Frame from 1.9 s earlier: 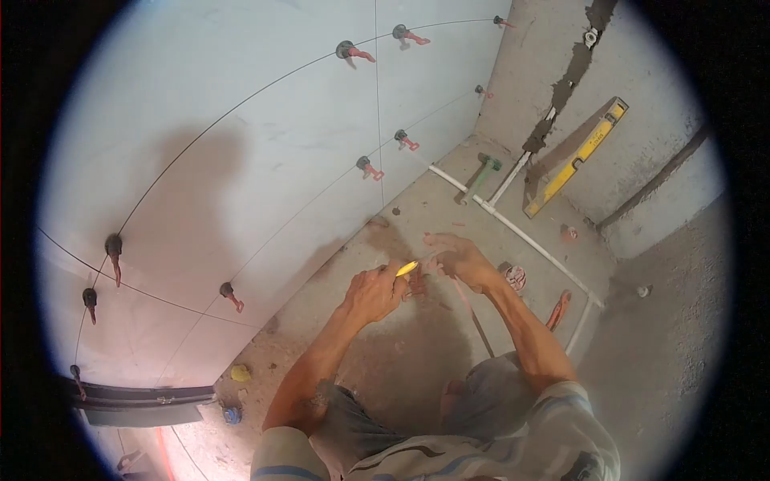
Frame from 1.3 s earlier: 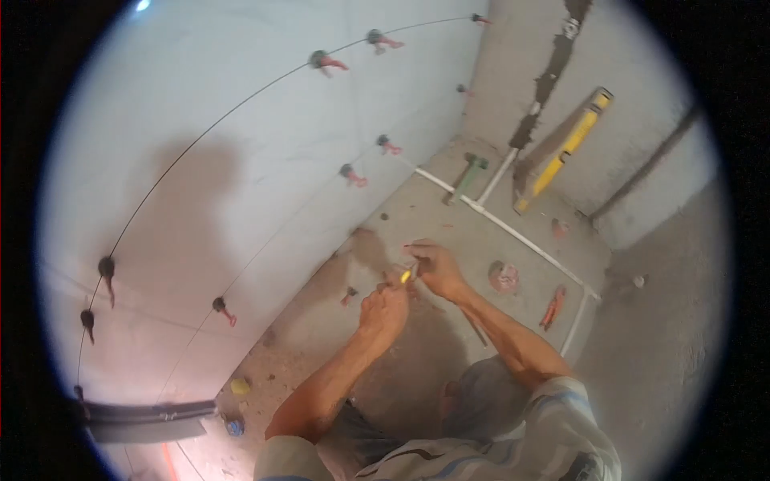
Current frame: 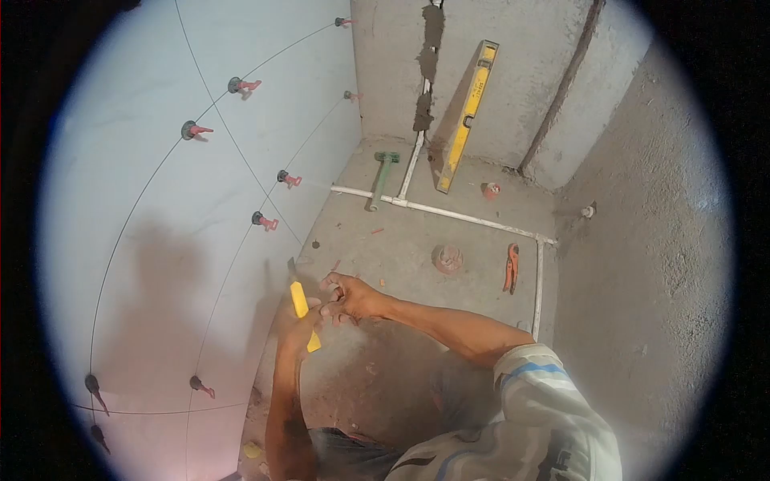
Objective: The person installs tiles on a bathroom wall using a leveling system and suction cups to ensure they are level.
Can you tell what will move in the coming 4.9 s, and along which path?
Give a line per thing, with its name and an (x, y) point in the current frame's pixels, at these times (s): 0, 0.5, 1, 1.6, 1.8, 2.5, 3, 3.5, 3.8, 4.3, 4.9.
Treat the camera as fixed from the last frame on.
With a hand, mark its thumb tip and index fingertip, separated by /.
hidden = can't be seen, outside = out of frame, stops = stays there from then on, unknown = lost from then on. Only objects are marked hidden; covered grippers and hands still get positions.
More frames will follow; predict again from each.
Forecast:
yellow utility knife: (303, 313) (292, 299) (330, 304) (315, 320) (311, 324) (329, 307) (338, 305) (318, 323) (320, 309) (339, 305) (314, 324)
thin pink plastic strip: (330, 305) (376, 323) (389, 319) (389, 326) (393, 310) (381, 307) (390, 309) (398, 301) (359, 272) (341, 289) (362, 274)
left hand: (318, 308)/(316, 304) (302, 309)/(295, 305) (329, 315)/(321, 314) (340, 340)/(335, 336) (315, 337)/(312, 335) (330, 317)/(323, 317) (340, 324)/(332, 315) (323, 336)/(316, 333) (322, 318)/(315, 316) (340, 324)/(330, 317) (320, 336)/(315, 336)
right hand: (326, 313)/(323, 292) (349, 305)/(334, 300) (351, 286)/(330, 273) (344, 305)/(320, 294) (355, 292)/(335, 285) (346, 300)/(327, 277) (346, 298)/(329, 287) (355, 280)/(344, 272) (357, 286)/(341, 273) (348, 293)/(325, 281) (351, 280)/(345, 278)

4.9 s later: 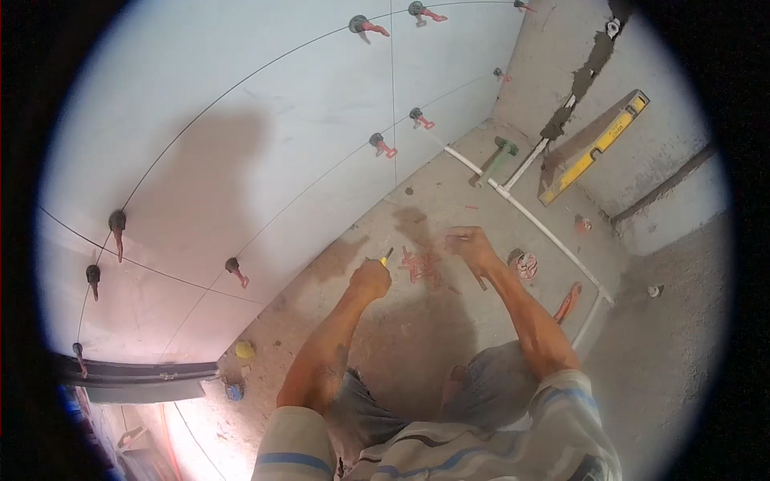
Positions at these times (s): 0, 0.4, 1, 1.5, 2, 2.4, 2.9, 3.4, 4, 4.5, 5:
yellow utility knife: (383, 262) (416, 252) (424, 256) (393, 252) (420, 250) (428, 256) (388, 250) (421, 253) (426, 273) (340, 294) (318, 325)
thin pink plastic strip: (457, 239) (452, 230) (435, 244) (435, 216) (433, 228) (427, 242) (460, 232) (439, 232) (416, 258) (447, 249) (377, 267)
left hand: (383, 276)/(376, 274) (412, 261)/(404, 253) (422, 272)/(413, 263) (397, 259)/(390, 261) (420, 261)/(409, 256) (429, 274)/(418, 262) (387, 260)/(380, 260) (418, 264)/(411, 255) (416, 291)/(412, 282) (345, 307)/(342, 298) (319, 340)/(311, 335)
right hand: (445, 240)/(439, 234) (453, 246)/(442, 221) (443, 250)/(423, 233) (451, 232)/(438, 219) (445, 240)/(429, 224) (438, 255)/(426, 241) (452, 236)/(446, 223) (446, 247)/(433, 222) (423, 264)/(413, 247) (446, 254)/(439, 251) (373, 270)/(367, 267)

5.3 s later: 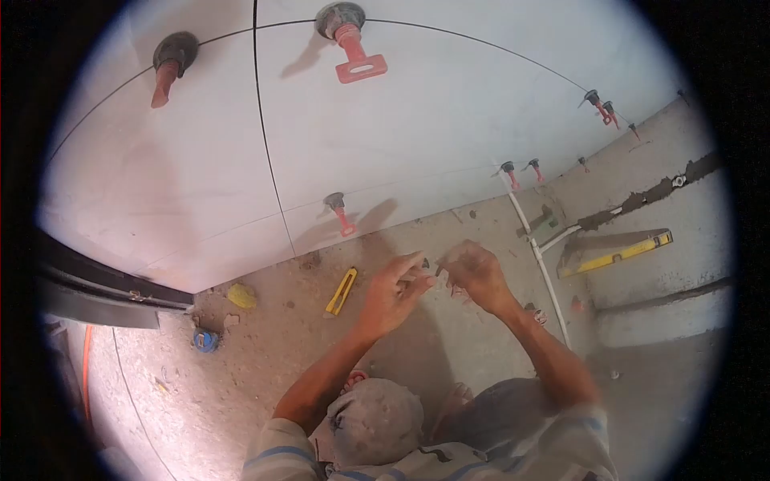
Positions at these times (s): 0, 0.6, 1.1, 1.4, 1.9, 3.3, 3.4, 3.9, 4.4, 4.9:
thin pink plastic strip: (438, 273) (442, 220) hidden hidden hidden (320, 209) (319, 209) (310, 209) (315, 208) (319, 207)
left hand: (423, 278)/(419, 260) (439, 225)/(437, 208) (511, 150)/(502, 133) (552, 136)/(546, 119) (520, 158)/(498, 141) (322, 215)/(322, 216) (319, 213)/(319, 214) (309, 206)/(307, 210) (312, 205)/(311, 206) (315, 207)/(314, 209)
right hand: (450, 264)/(447, 263) (451, 211)/(443, 200) (532, 161)/(512, 151) (540, 144)/(525, 133) (507, 163)/(494, 147) (372, 206)/(367, 208) stops

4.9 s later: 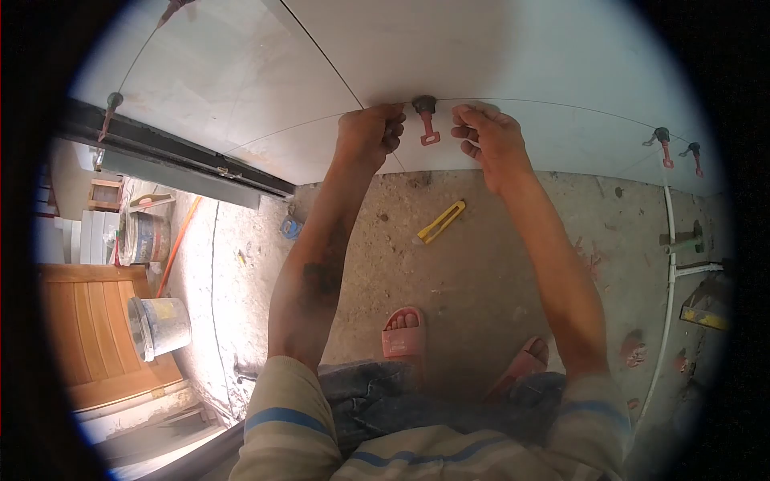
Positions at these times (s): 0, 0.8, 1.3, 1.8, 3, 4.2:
thin pink plastic strip: (403, 108) (402, 107) (405, 110) (437, 106) (402, 110) (400, 109)
left hand: (396, 107)/(398, 110) (393, 106)/(392, 108) (400, 113)/(403, 116) (435, 113)/(434, 108) (397, 113)/(401, 110) (395, 110)/(398, 108)

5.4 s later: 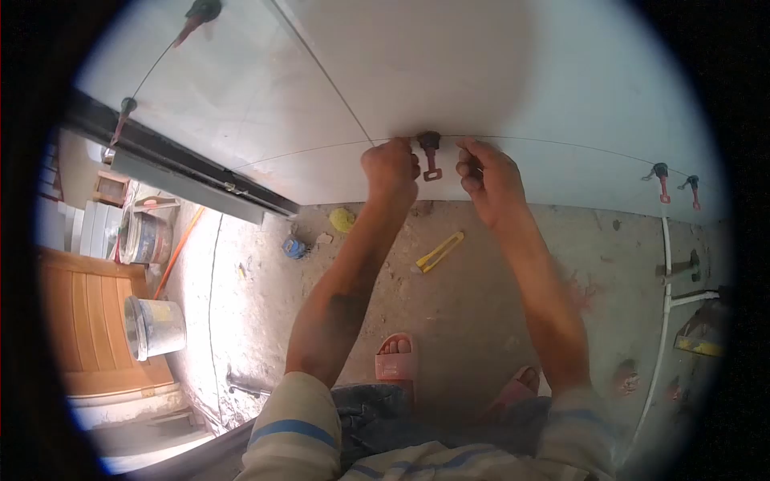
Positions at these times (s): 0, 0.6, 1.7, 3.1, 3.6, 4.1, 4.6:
red and black tile leveler: (430, 153) (430, 153) (428, 147) (428, 143) (424, 141) (420, 140) (429, 144)
left hand: (404, 139)/(407, 142) (400, 139)/(404, 143) (378, 139)/(396, 157) (370, 164)/(379, 173) (369, 168)/(377, 176) (355, 171)/(365, 176) (423, 168)/(417, 181)
right hand: (471, 141)/(462, 145) (452, 139)/(446, 144) (427, 139)/(433, 162) (419, 143)/(423, 162) (426, 142)/(428, 162) (420, 142)/(423, 164) (434, 138)/(429, 159)

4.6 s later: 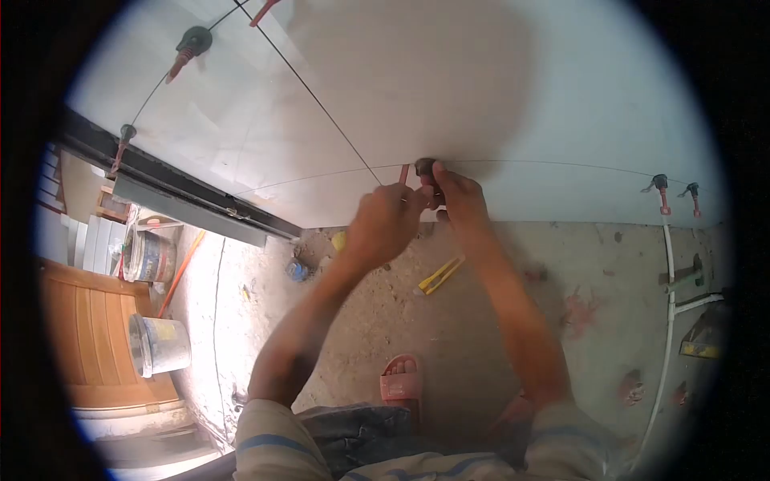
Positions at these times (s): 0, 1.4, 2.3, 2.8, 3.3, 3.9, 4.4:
red and black tile leveler: (427, 174) (423, 174) (427, 174) (424, 173) (427, 189) (499, 226) (556, 261)
left hand: (422, 198)/(416, 210) (421, 189)/(422, 203) (425, 197)/(427, 205) (417, 195)/(420, 205) (424, 211)/(423, 218) (495, 245)/(494, 240) (547, 276)/(547, 271)
right hand: (432, 167)/(428, 187) (420, 167)/(423, 193) (424, 166)/(428, 190) (422, 168)/(424, 191) (425, 181)/(432, 202) (514, 223)/(504, 216) (578, 249)/(575, 246)

